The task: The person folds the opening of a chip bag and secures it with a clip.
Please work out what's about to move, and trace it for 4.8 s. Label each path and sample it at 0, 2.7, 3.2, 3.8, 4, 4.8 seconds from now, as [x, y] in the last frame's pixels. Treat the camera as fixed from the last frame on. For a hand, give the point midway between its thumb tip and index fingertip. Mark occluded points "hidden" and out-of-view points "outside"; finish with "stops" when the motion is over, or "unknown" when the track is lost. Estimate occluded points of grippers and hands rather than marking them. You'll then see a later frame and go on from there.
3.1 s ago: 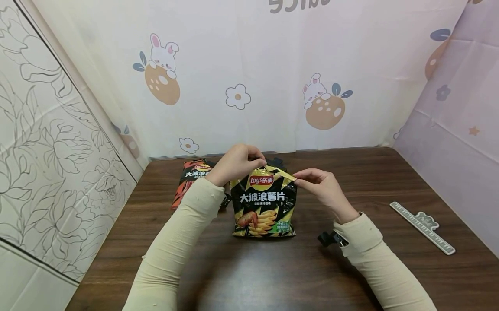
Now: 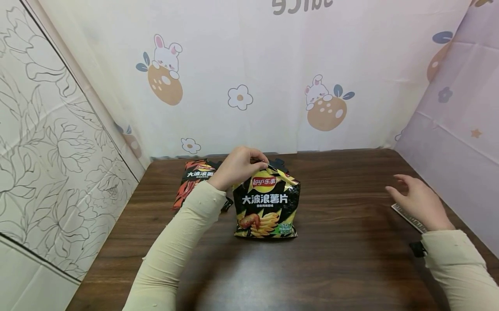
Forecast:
white piano-pattern bag clip: [418, 225] hidden [407, 214] [382, 188] [373, 180] [334, 162]

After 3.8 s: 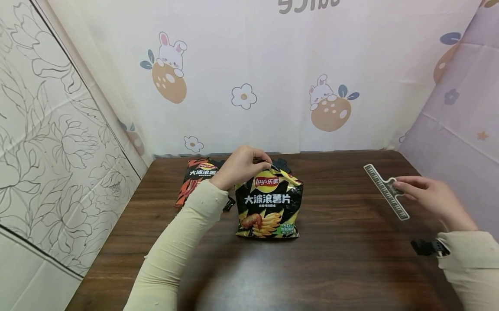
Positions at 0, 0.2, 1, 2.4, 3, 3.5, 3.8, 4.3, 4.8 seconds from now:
white piano-pattern bag clip: [388, 190] [379, 182] [340, 163] [298, 171] [297, 176] [294, 177] stops
left hand: [279, 167] [279, 167] [279, 167] [279, 166] [277, 165] [276, 161] [276, 160] [277, 160] [261, 151]
right hand: [403, 184] [394, 175] [357, 153] [311, 162] [309, 167] [304, 167] stops

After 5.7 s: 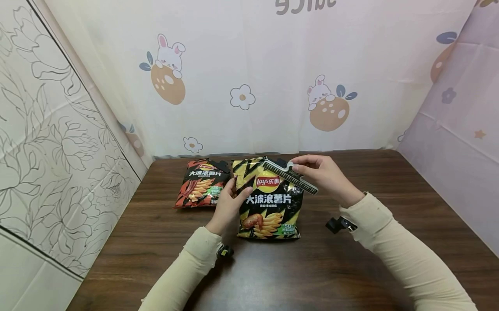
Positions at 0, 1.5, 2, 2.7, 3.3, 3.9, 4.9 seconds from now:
large yellow and black chip bag: [269, 201] [272, 200] [272, 201] [272, 201] [273, 202] [281, 201] [309, 195]
white piano-pattern bag clip: [291, 175] [294, 174] [295, 174] [295, 175] [296, 175] [303, 174] [331, 170]
left hand: [256, 182] [263, 204] [263, 203] [263, 203] [265, 204] [273, 205] [290, 207]
right hand: [299, 165] [311, 166] [311, 183] [300, 203] [294, 213] [303, 212] [330, 206]

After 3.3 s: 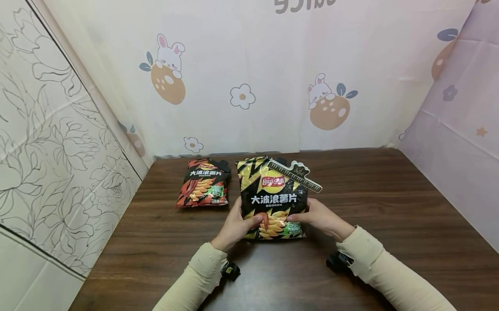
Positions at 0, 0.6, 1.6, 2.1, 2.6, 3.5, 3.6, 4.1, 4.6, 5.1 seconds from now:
large yellow and black chip bag: [274, 201] [281, 200] [309, 194] [323, 190] [334, 187] [336, 182] stops
white piano-pattern bag clip: [296, 175] [303, 173] [331, 169] [346, 165] [358, 163] [354, 160] [354, 160] [351, 162] [348, 164] [347, 167]
left hand: [265, 204] [273, 204] [290, 206] [303, 213] [313, 218] [321, 218] [321, 217] [322, 216] stops
right hand: [294, 212] [303, 212] [331, 205] [345, 201] [356, 198] [358, 187] [358, 186] [357, 184] [363, 182] [365, 184]

